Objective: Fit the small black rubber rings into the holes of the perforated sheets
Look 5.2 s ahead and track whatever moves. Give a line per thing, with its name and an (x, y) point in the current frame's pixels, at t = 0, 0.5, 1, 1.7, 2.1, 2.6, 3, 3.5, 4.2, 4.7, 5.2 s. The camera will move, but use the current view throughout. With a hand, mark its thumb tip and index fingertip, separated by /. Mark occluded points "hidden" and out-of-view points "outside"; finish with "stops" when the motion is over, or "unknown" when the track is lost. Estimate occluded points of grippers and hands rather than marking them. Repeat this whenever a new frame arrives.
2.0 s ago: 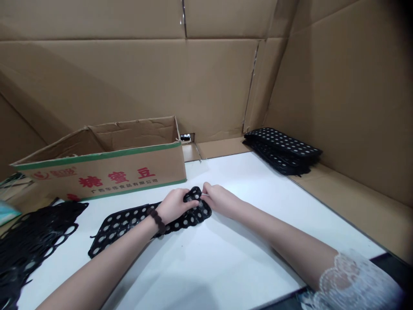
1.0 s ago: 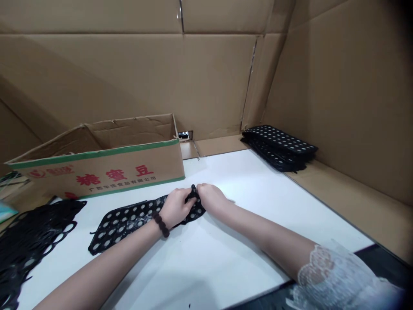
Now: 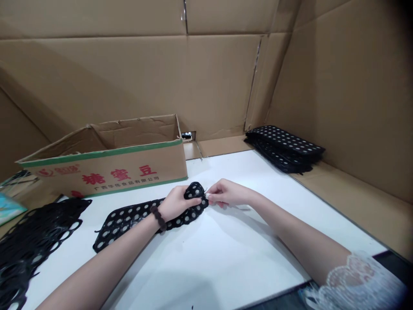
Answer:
black perforated rubber sheet: (148, 217) (148, 216) (149, 216) (149, 216) (149, 215) (149, 216) (148, 215) (148, 217) (150, 216) (150, 217) (175, 206)
left hand: (202, 199)/(197, 199) (201, 198)/(198, 199) (201, 199)/(200, 200) (199, 193)/(198, 191) (199, 197)/(192, 200) (201, 198)/(198, 201) (200, 200)/(200, 203) (200, 201)/(198, 204) (201, 195)/(198, 197) (203, 195)/(200, 188) (182, 178)/(187, 183)
right hand: (210, 199)/(212, 206) (209, 196)/(212, 206) (206, 196)/(208, 203) (204, 194)/(204, 203) (207, 197)/(209, 205) (205, 198)/(207, 207) (204, 199)/(207, 209) (205, 201)/(209, 210) (209, 189)/(208, 193) (213, 178)/(209, 176) (212, 178)/(212, 179)

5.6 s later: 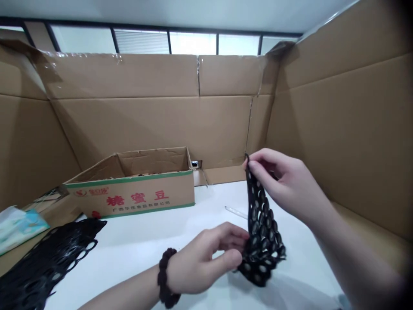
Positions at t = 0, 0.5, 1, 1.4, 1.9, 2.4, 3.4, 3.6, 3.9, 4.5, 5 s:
black perforated rubber sheet: (261, 234) (229, 253) (217, 257) (214, 261) (216, 261) (215, 265) (229, 251) (233, 245) stops
left hand: (241, 250)/(248, 244) (183, 221)/(180, 235) (183, 229)/(181, 243) (181, 230)/(177, 241) (174, 228)/(171, 236) (167, 220)/(168, 225) (189, 237)/(184, 246) (187, 236)/(185, 244) (188, 239)/(187, 248) (189, 244)/(188, 252) (188, 233)/(188, 249)
right hand: (252, 165)/(246, 169) (191, 211)/(195, 219) (180, 240)/(194, 244) (185, 231)/(187, 244) (230, 248)/(231, 260) outside (209, 230)/(215, 243) (195, 234)/(199, 245) (186, 242)/(190, 250) (190, 243)/(190, 252) (194, 236)/(195, 246)

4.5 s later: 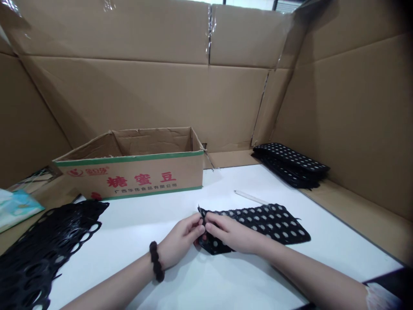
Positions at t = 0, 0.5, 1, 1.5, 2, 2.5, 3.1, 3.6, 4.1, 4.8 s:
black perforated rubber sheet: (253, 227) (254, 227) (253, 228) (252, 227) (252, 227) (251, 229) (250, 229) (252, 230) (246, 229) (245, 229)
small black rubber rings: hidden hidden hidden hidden hidden hidden hidden hidden (226, 188) (220, 194)
left hand: (207, 226)/(205, 233) (204, 214)/(203, 230) (205, 225)/(204, 233) (205, 220)/(205, 233) (203, 220)/(201, 233) (204, 220)/(202, 232) (201, 220)/(202, 234) (201, 220)/(201, 231) (201, 219)/(199, 228) (202, 217)/(201, 220)
right hand: (207, 224)/(207, 234) (210, 218)/(212, 227) (209, 209)/(212, 218) (201, 221)/(204, 226) (207, 206)/(209, 217) (203, 224)/(203, 229) (200, 218)/(194, 217) (203, 213)/(197, 214) (224, 187)/(221, 189) (204, 210)/(207, 219)

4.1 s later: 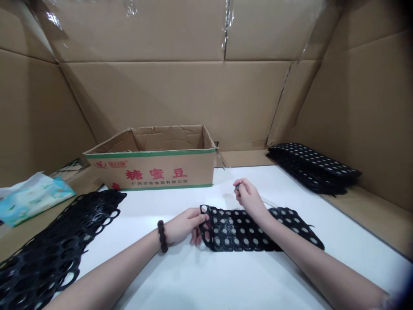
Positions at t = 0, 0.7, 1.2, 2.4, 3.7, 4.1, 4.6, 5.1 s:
black perforated rubber sheet: (257, 230) (255, 230) (253, 231) (250, 228) (247, 222) (251, 223) (256, 222) (257, 222)
small black rubber rings: (237, 187) (230, 193) (225, 197) (233, 190) hidden hidden hidden hidden
left hand: (210, 216)/(207, 224) (211, 213)/(210, 217) (210, 212)/(206, 221) (209, 211)/(208, 219) (210, 210)/(206, 215) (211, 225)/(198, 232) (213, 211)/(211, 229) (216, 213)/(215, 233)
right hand: (235, 186)/(231, 188) (213, 207)/(216, 216) (230, 193)/(233, 203) (238, 189)/(240, 199) unknown

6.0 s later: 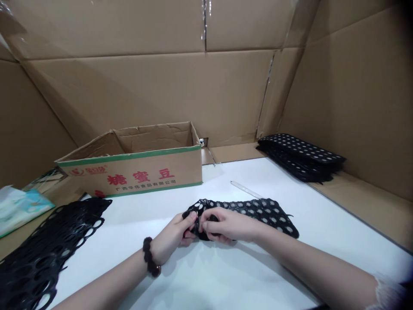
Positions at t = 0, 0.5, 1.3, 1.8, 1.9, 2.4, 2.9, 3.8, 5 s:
left hand: (199, 213)/(194, 227) (204, 224)/(202, 228) (205, 225)/(205, 231) (196, 214)/(196, 218) (197, 215)/(196, 218) (199, 216)/(199, 222) (197, 217)/(194, 221) (201, 221)/(198, 224) (199, 221)/(198, 225)
right hand: (207, 230)/(204, 231) (205, 227)/(208, 231) (208, 229)/(206, 234) (204, 222)/(206, 224) (204, 221)/(206, 224) (202, 225)/(205, 224) (205, 225)/(204, 225) (203, 227)/(207, 235) (217, 213)/(212, 221)

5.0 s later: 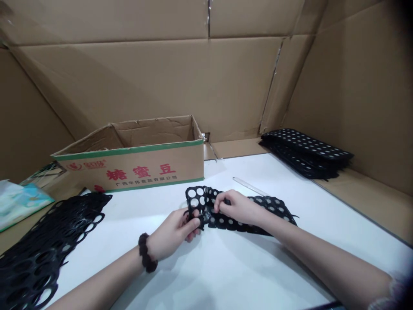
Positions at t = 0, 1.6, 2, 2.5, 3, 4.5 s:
black perforated rubber sheet: (240, 214) (224, 212) (227, 220) (232, 220) (230, 225) (231, 221)
left hand: (202, 218)/(201, 222) (188, 202)/(188, 200) (185, 208)/(191, 199) (191, 202)/(190, 198) (197, 206)/(198, 214) (192, 206)/(194, 212)

